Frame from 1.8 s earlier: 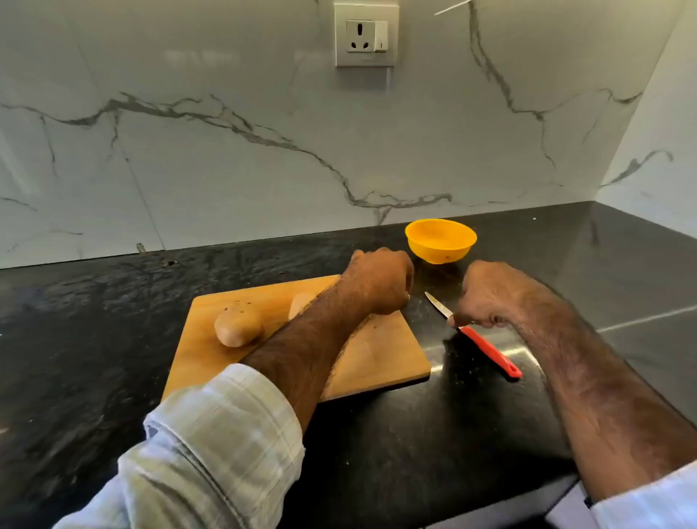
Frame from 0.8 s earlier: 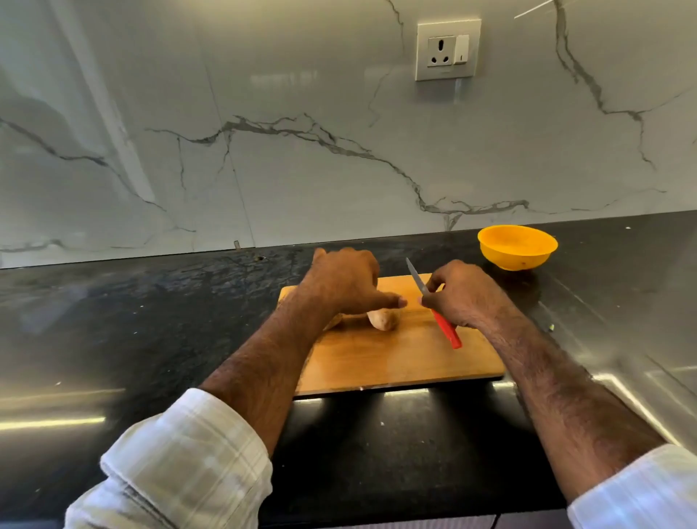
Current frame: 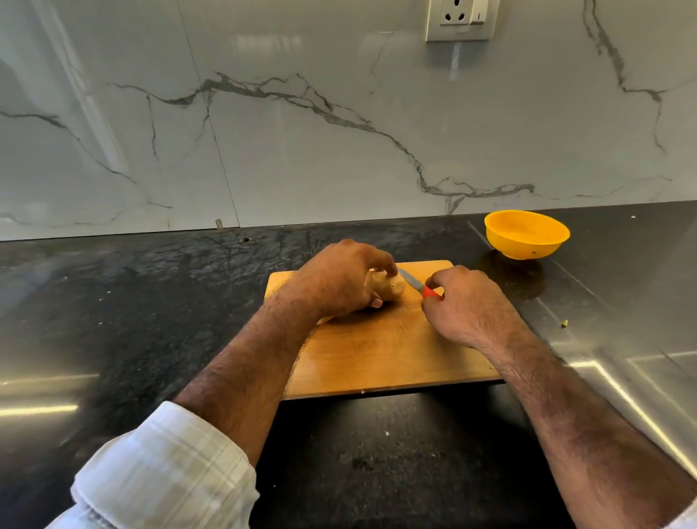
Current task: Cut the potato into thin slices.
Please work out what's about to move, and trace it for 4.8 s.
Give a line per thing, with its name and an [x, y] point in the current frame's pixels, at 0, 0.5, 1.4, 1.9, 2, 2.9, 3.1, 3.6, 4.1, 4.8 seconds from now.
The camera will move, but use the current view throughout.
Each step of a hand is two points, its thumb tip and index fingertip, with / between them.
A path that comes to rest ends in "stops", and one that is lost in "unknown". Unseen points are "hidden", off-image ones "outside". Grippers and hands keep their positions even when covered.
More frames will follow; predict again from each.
red-handled knife: [429, 292] [420, 294] [415, 293] [412, 294] [408, 302] [408, 287] [410, 310] [411, 290] [404, 284] [409, 307]
right hand: [423, 297]/[428, 285] [411, 299]/[417, 287] [408, 300]/[409, 289] [407, 303]/[411, 293] [403, 309]/[411, 297] [403, 294]/[411, 294] [404, 316]/[411, 304] [404, 295]/[408, 287] [395, 293]/[407, 285] [403, 313]/[413, 306]

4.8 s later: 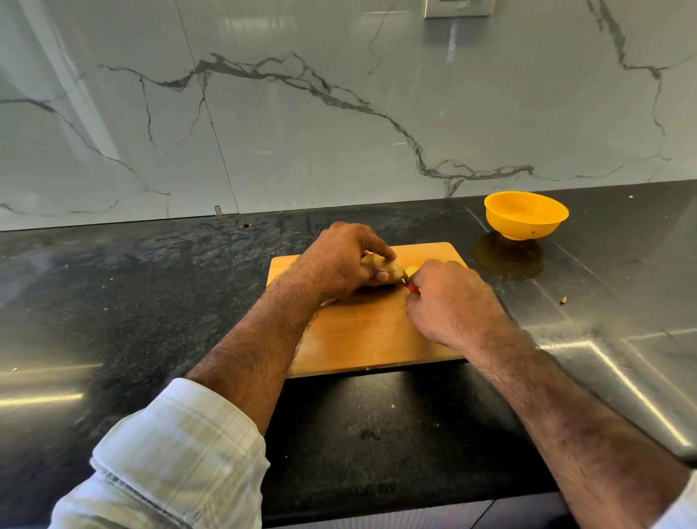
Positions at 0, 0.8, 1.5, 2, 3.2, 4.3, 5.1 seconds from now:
red-handled knife: [412, 287] [407, 268] [406, 270] [406, 270] [407, 288] hidden [398, 276]
right hand: [406, 293]/[416, 286] [396, 280]/[405, 266] [393, 295]/[404, 280] [399, 275]/[404, 274] [402, 294]/[411, 286] [384, 289]/[396, 268] [390, 282]/[401, 279]

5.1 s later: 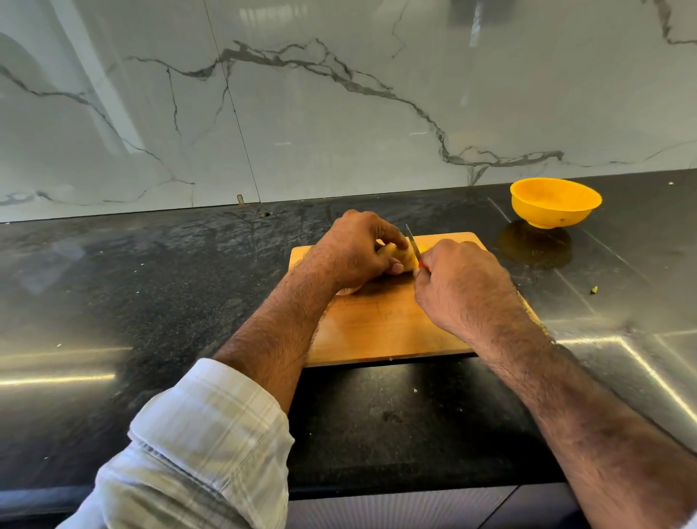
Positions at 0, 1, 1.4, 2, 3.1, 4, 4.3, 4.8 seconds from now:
red-handled knife: [420, 263] [423, 267] [424, 268] [405, 243] [411, 261] [412, 286] [417, 278] [411, 261]
left hand: [400, 265]/[405, 242] [401, 263]/[404, 242] [396, 267]/[401, 242] [392, 253]/[403, 244] [396, 266]/[400, 240] [400, 267]/[399, 244] [392, 269]/[400, 242] [390, 270]/[399, 242]
right hand: [412, 269]/[423, 266] [405, 286]/[417, 271] [417, 274]/[430, 277] [398, 269]/[409, 247] [399, 274]/[413, 266] [402, 301]/[413, 280] [411, 286]/[426, 286] [400, 266]/[412, 263]

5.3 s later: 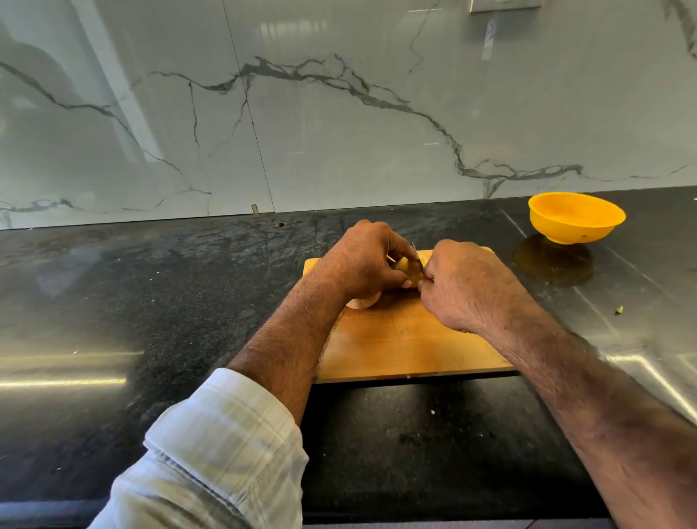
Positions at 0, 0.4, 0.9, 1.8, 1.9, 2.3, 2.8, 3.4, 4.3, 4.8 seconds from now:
red-handled knife: [423, 272] [426, 293] [437, 277] [423, 273] [424, 278] [428, 297] [426, 274] [415, 255] [425, 277] [432, 289]
right hand: [415, 287]/[429, 283] [419, 306]/[428, 292] [428, 281]/[435, 284] [416, 287]/[429, 281] [415, 288]/[427, 282] [423, 305]/[432, 297] [418, 277]/[428, 283] [409, 291]/[420, 269] [412, 314]/[416, 285] [426, 296]/[438, 298]

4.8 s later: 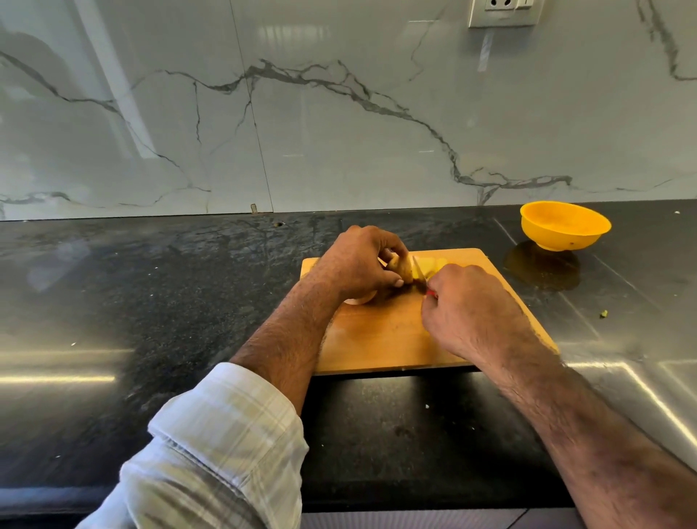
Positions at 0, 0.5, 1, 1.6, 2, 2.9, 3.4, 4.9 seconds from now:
red-handled knife: [427, 289] [417, 271] [409, 250] [416, 272] [421, 288] [417, 272] [415, 263] [417, 262]
right hand: [422, 296]/[433, 298] [409, 283]/[422, 285] [399, 291]/[411, 267] [407, 314]/[415, 290] [411, 295]/[422, 293] [407, 311]/[412, 289] [408, 283]/[421, 281] [409, 279]/[418, 271]

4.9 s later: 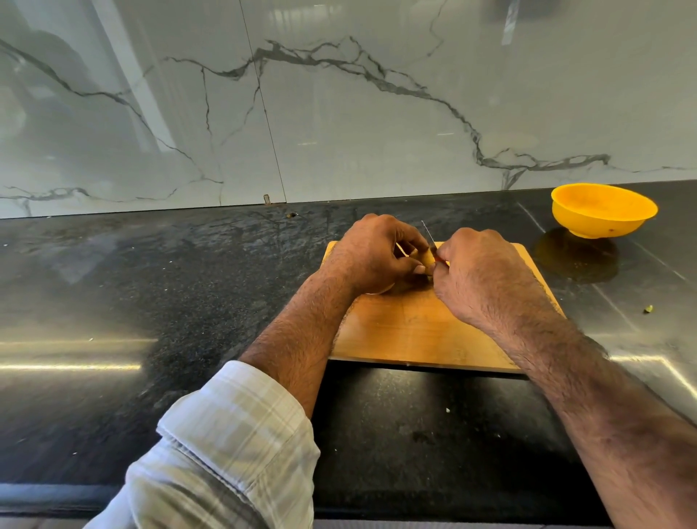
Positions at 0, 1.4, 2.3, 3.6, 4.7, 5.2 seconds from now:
red-handled knife: [437, 254] [442, 276] [434, 261] hidden [433, 261] [426, 257]
right hand: [429, 272]/[438, 263] [433, 277]/[441, 285] [425, 267]/[432, 270] [417, 302]/[424, 269] [429, 274]/[439, 273] [421, 282]/[429, 268]

